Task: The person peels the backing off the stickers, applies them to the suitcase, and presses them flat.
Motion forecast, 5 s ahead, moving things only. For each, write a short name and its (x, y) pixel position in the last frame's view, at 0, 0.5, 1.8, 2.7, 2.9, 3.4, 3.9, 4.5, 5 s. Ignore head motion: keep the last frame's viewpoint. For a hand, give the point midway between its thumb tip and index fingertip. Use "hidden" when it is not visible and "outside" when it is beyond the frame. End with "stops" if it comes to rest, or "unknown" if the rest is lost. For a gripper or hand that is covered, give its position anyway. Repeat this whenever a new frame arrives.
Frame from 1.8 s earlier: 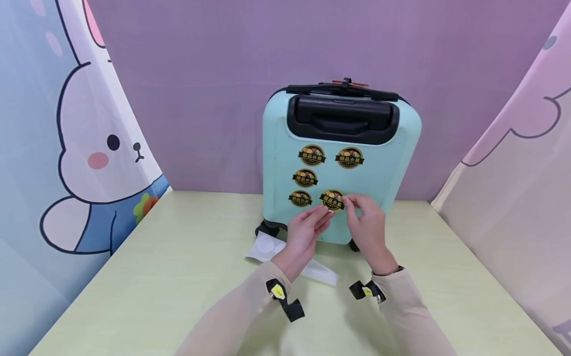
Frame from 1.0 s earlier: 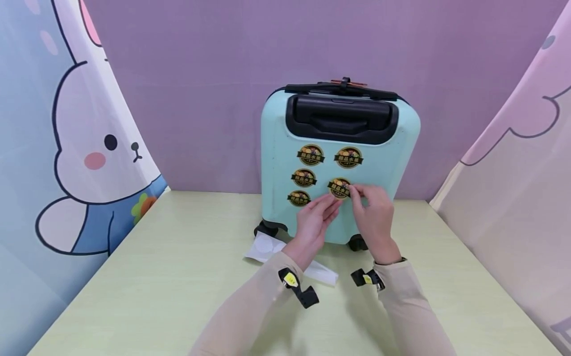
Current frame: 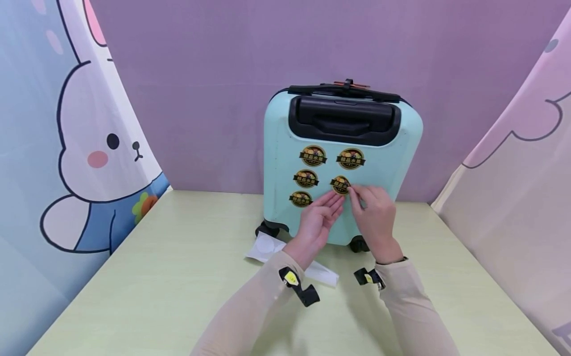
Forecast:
left hand: (334, 203) (333, 204) (332, 204) (327, 197) (323, 192) (319, 193) (314, 194) (310, 195) (301, 197)
right hand: (349, 188) (353, 191) (364, 190) (354, 177) (353, 175) (340, 180) (350, 184) (358, 177) (356, 186)

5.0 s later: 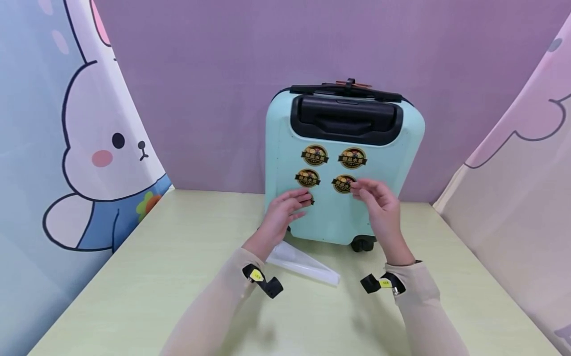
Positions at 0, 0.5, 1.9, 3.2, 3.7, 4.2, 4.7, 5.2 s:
round black and gold sticker: hidden hidden hidden (263, 264) (280, 264) (295, 261) (308, 250) (319, 238)
white sticker backing strip: (296, 260) (296, 260) (294, 259) (295, 263) (321, 252) (335, 238) (349, 215) (354, 192)
left hand: (303, 197) (299, 211) (258, 248) (252, 261) (268, 264) (281, 262) (294, 255) (306, 246)
right hand: (358, 186) (346, 206) (322, 254) (313, 271) (312, 267) (313, 261) (313, 256) (314, 248)

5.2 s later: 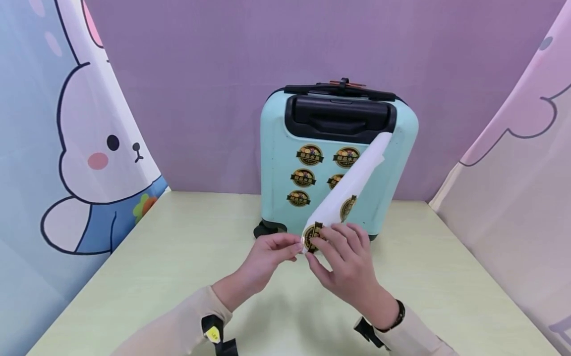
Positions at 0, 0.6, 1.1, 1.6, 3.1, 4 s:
round black and gold sticker: (314, 237) (321, 232) (319, 228) (321, 227) (325, 232) (330, 233)
white sticker backing strip: (348, 191) (345, 182) (334, 171) (333, 170) (332, 178) (330, 181)
left hand: (301, 245) (307, 242) (311, 243) (312, 241) (305, 236) (300, 235)
right hand: (309, 247) (314, 242) (316, 240) (319, 241) (330, 241) (339, 238)

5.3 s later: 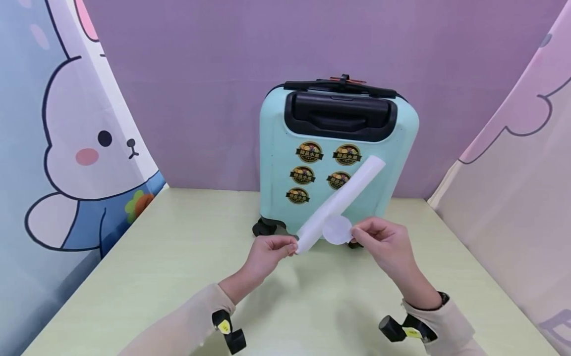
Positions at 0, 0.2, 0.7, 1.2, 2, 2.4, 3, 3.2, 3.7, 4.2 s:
round black and gold sticker: (337, 229) (340, 226) (345, 219) (349, 211) (346, 213) (342, 216) (337, 226) (332, 229) (321, 236) (314, 245)
white sticker backing strip: (339, 203) (342, 212) (342, 233) (336, 248) (327, 264) (325, 263) (324, 265) (320, 268) stops
left hand: (295, 246) (296, 251) (295, 261) (292, 266) (287, 272) (283, 266) (284, 266) (283, 264) (295, 253) (300, 246)
right hand: (350, 233) (354, 231) (359, 223) (363, 216) (358, 218) (354, 222) (344, 231) (340, 234) (330, 245) (324, 254)

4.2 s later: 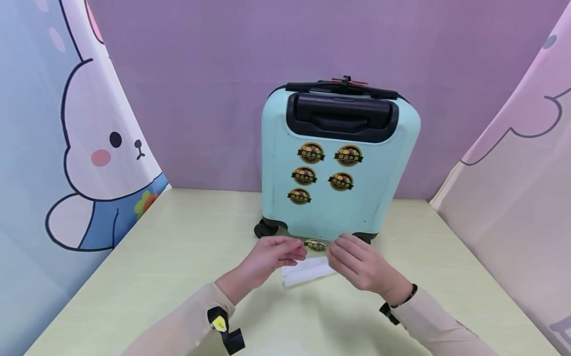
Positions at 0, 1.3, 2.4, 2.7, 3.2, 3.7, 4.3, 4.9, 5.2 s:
round black and gold sticker: (315, 245) (315, 248) (304, 236) (308, 236) (311, 237) (313, 238) (317, 238) (319, 236) (321, 231)
left hand: (301, 246) (302, 246) (292, 234) (295, 234) (299, 236) (301, 236) (303, 237) (305, 235) (308, 230)
right hand: (325, 254) (325, 263) (329, 247) (329, 238) (325, 236) (325, 237) (328, 237) (329, 236) (331, 231)

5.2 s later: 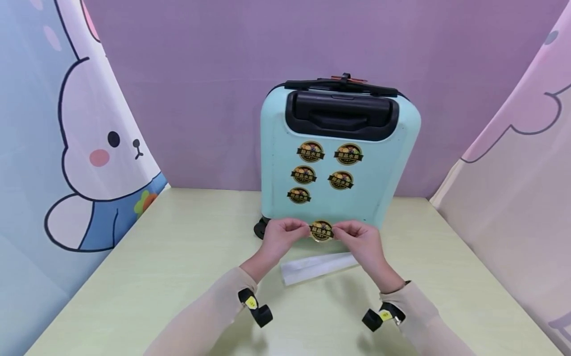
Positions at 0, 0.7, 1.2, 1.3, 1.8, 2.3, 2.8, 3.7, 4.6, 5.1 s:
round black and gold sticker: (321, 230) (326, 220) (331, 213) (332, 212) (333, 208) (333, 205) stops
left hand: (308, 229) (314, 218) (319, 211) (320, 210) (320, 208) (316, 209) stops
right hand: (331, 230) (336, 219) (340, 212) (341, 211) (343, 208) (346, 208) (344, 208) (347, 207) (345, 210) (347, 212)

